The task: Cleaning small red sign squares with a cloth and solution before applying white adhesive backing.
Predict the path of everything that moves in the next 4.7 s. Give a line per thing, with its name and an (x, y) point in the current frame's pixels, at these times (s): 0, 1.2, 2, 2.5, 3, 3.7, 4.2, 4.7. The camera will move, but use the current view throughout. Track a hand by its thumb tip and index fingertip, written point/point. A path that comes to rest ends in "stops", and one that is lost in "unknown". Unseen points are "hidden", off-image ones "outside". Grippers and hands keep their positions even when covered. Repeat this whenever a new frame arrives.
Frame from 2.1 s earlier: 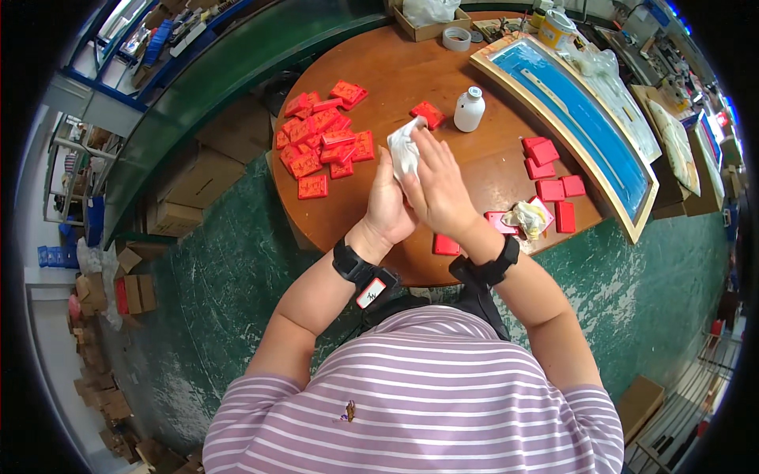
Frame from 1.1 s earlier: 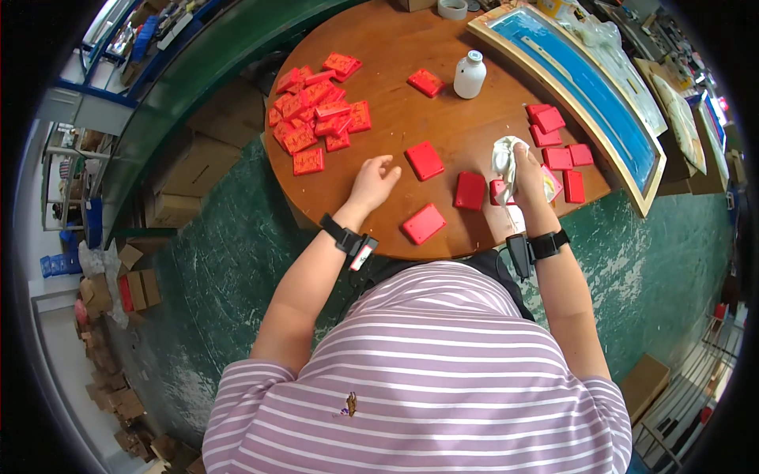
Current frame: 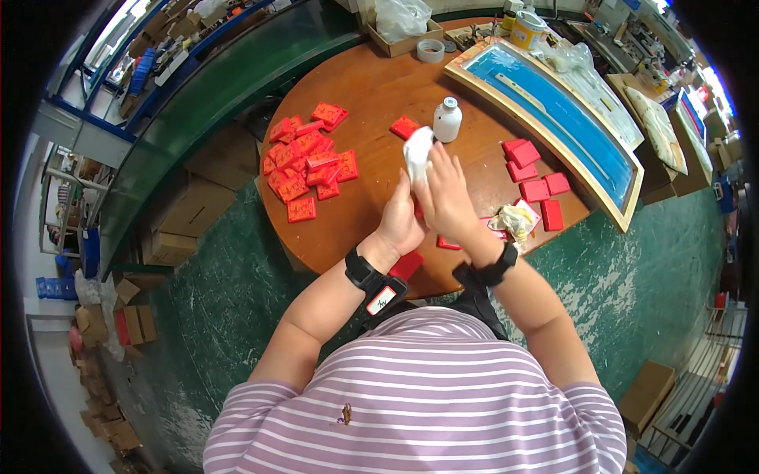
white wiping cloth: (417, 152) (418, 171) (450, 217) (444, 219) (422, 181) (408, 164) (406, 181) (521, 231)
red plastic square: (419, 209) (404, 197) (380, 228) (376, 227) stops
red plastic square: (447, 242) (447, 242) (447, 242) (429, 216) (417, 221) (410, 221) (405, 221) (430, 217)
left hand: (398, 167)/(433, 163) (383, 174)/(412, 167) (368, 208)/(381, 214) (389, 189)/(398, 190) (398, 177)/(435, 167) (387, 160)/(429, 148) (396, 178)/(429, 172) (409, 193)/(429, 199)
right hand: (417, 185)/(422, 157) (421, 193)/(421, 174) (449, 245)/(457, 216) (430, 231)/(454, 198) (433, 180)/(434, 154) (425, 187)/(426, 152) (420, 160)/(422, 170) (547, 212)/(527, 215)

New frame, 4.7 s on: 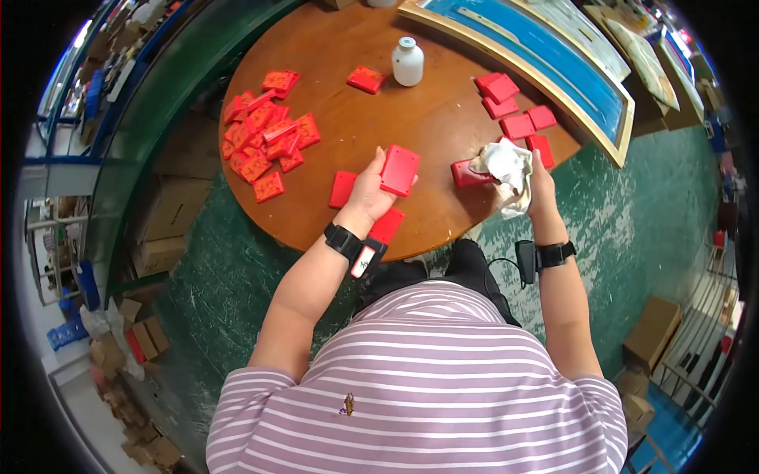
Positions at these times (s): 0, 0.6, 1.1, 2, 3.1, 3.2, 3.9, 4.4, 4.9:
white wiping cloth: (509, 172) (483, 168) (464, 142) (470, 112) (533, 179) (538, 182) (487, 117) (481, 158) (480, 120)
red plastic square: (400, 171) (433, 145) (441, 137) (434, 126) (404, 164) (405, 168) (381, 161) stops
red plastic square: (470, 173) (470, 173) (470, 173) (470, 173) (470, 173) (470, 173) (470, 173) (478, 176) (461, 135)
crumpled stained white rag: (499, 164) (499, 164) (499, 164) (499, 164) (499, 164) (499, 164) (497, 159) (440, 77) (440, 77)
small yellow-stained rag: hidden hidden hidden hidden (500, 154) (500, 154) (505, 154) (481, 115) (447, 68)
left hand: (376, 146)/(400, 149) (416, 128)/(423, 118) (424, 111)/(417, 105) (400, 99)/(397, 84) (386, 126)/(396, 132) (393, 130)/(399, 137) (444, 164)/(436, 142) (466, 192)/(458, 157) (460, 162)/(430, 126)
right hand: (536, 149)/(513, 153) (512, 152)/(490, 160) (461, 145)/(458, 133) (462, 123)/(452, 109) (544, 150)/(532, 150) (544, 157)/(536, 158) (495, 126)/(499, 121) (484, 168)/(489, 159) (463, 109)/(462, 100)

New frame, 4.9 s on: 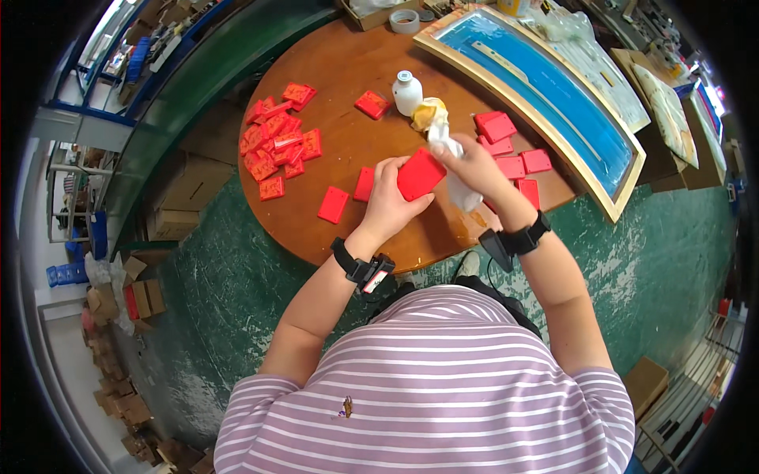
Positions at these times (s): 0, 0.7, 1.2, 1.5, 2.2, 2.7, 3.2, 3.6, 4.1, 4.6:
white wiping cloth: (452, 160) (390, 147) (380, 132) (423, 109) (387, 136) (443, 179) (437, 173) stops
red plastic square: (420, 174) (421, 171) (422, 167) (422, 165) (384, 172) (365, 176) (322, 159) (337, 145) (334, 152) (343, 160)
small yellow-stained rag: (427, 113) (427, 113) (427, 113) (427, 113) (427, 113) (427, 113) (422, 116) (427, 152) (424, 181) (410, 161)
left hand: (428, 198)/(405, 161) (395, 132)/(424, 114) (374, 128)/(418, 106) (399, 132)/(440, 122) (394, 143)/(423, 129) (336, 175)/(360, 163) (300, 166)/(323, 142) (301, 139)/(344, 111) (334, 170)/(324, 86) (351, 176)/(326, 102)
right hand: (436, 148)/(443, 138) (409, 171)/(413, 136) (397, 165)/(400, 128) (426, 117)/(433, 123) (404, 166)/(403, 141) (431, 158)/(443, 161) (431, 118)/(437, 112) (452, 122)/(433, 125) (435, 165)/(430, 154) (394, 166)/(403, 155)

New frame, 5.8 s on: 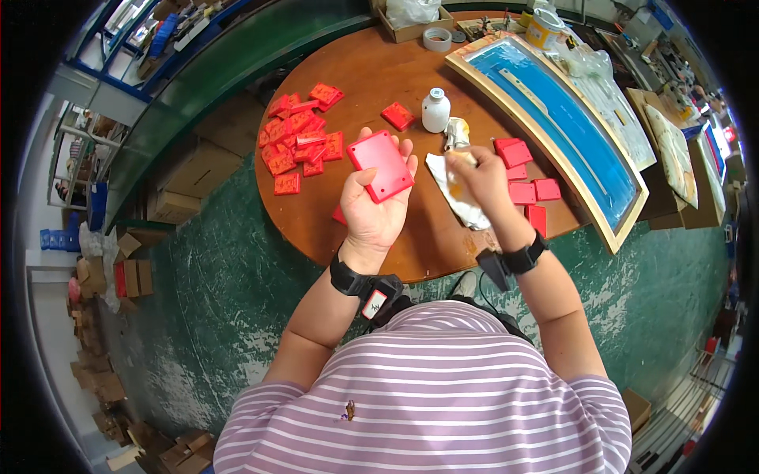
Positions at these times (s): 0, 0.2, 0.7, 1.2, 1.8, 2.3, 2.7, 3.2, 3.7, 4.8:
white wiping cloth: (457, 193) (457, 193) (454, 179) (423, 146) (482, 143) (520, 173) (482, 159) (480, 195) (533, 190) (484, 206)
red plastic square: (381, 166) (391, 171) (393, 170) (416, 169) (444, 169) (452, 179) (459, 188) (468, 201) (450, 199) hidden
red plastic square: (506, 218) (506, 218) (506, 218) (506, 218) (506, 218) (506, 218) (506, 218) (506, 218) (506, 218) (460, 214)
small yellow-stained rag: (458, 164) (460, 127) stops
left hand: (370, 170)/(367, 131) (369, 165)/(387, 136) (372, 158)/(386, 138) (426, 141)/(460, 125) (430, 130)/(474, 130) (440, 137)/(494, 124) (418, 131)/(480, 130) (454, 140)/(501, 149) (435, 176)/(461, 176) (454, 177)/(482, 199)
right hand: (448, 157)/(451, 157) (462, 127)/(474, 114) (464, 174)/(465, 174) (433, 185)/(434, 145) (452, 192)/(461, 161) (447, 178)/(469, 130) (426, 217)/(445, 173) (484, 168)/(491, 158) (558, 167)/(537, 171) (483, 241)/(488, 208)

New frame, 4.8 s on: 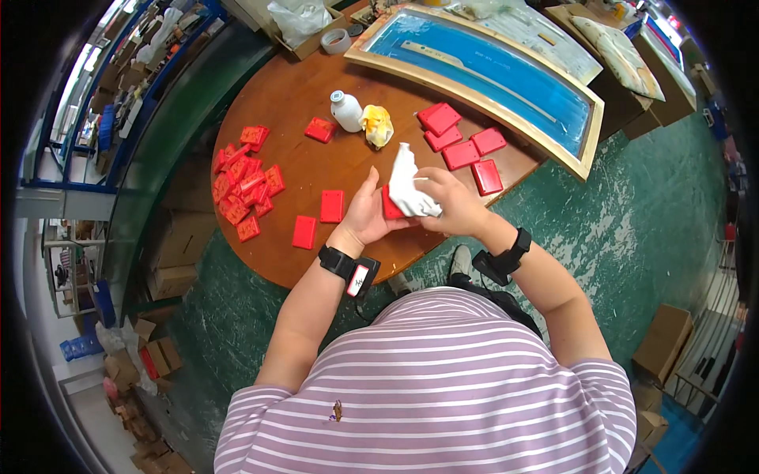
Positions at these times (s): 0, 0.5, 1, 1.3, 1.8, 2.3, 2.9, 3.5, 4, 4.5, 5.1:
white wiping cloth: (409, 186) (368, 124) (369, 124) (394, 119) (381, 130) (385, 144) (389, 137) (450, 117) (472, 143) (493, 168) (420, 174)
red plastic square: (393, 203) (379, 188) (361, 167) (390, 168) (363, 169) (363, 178) (363, 164) (384, 157) (384, 184) (358, 206) (351, 203)
red plastic square: (486, 177) (486, 177) (486, 177) (486, 177) (486, 177) (486, 177) (486, 177) (486, 177) (486, 177) (482, 174) (369, 156)
left hand: (374, 170)/(413, 179) (358, 142)/(393, 120) (358, 150)/(384, 126) (363, 160)/(398, 136) (341, 142)/(371, 116) (352, 154)/(372, 127) (347, 139)/(368, 113) (359, 147)/(382, 123) (358, 169)/(384, 161) (350, 197)/(349, 195) (354, 147)/(378, 135)
right hand: (423, 220)/(415, 186) (384, 149)/(388, 113) (369, 170)/(381, 124) (416, 108)/(400, 123) (395, 171)/(380, 152) (386, 175)/(413, 117) (387, 171)/(400, 113) (437, 139)/(422, 128) (475, 144)/(478, 149) (480, 189)/(504, 175) (423, 159)/(416, 160)

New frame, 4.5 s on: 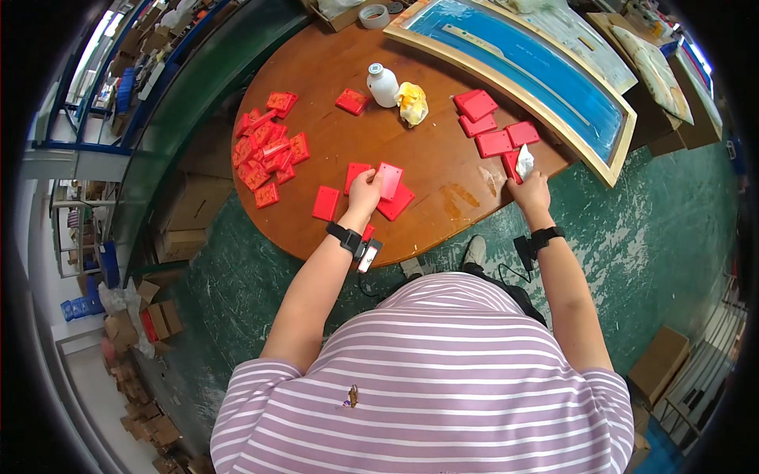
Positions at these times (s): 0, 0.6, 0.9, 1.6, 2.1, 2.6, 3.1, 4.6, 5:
white wiping cloth: (524, 162) (460, 155) (409, 130) (430, 93) (500, 133) (474, 129) (496, 161) stops
red plastic square: (514, 166) (408, 127) (413, 137) (428, 166) (436, 143) (438, 148) (450, 168) (447, 188) (444, 185)
small yellow-stained rag: (410, 98) (410, 98) (410, 98) (410, 98) (410, 98) (410, 98) (410, 98) (488, 182) (461, 196)
left hand: (378, 171)/(377, 170) (397, 119)/(421, 111) (412, 121)/(442, 109) (421, 129)/(451, 119) (392, 115)/(436, 103) (403, 126)/(436, 118) (421, 163)/(455, 167) (450, 220)/(440, 182) (454, 212)/(430, 180)
right hand: (510, 181)/(535, 171) (465, 141)/(457, 141) (433, 144)/(433, 119) (434, 120)/(433, 111) (501, 94)/(500, 102) (469, 141)/(474, 129) (492, 131)/(500, 133) (490, 189)/(490, 185) (471, 208)/(463, 199)

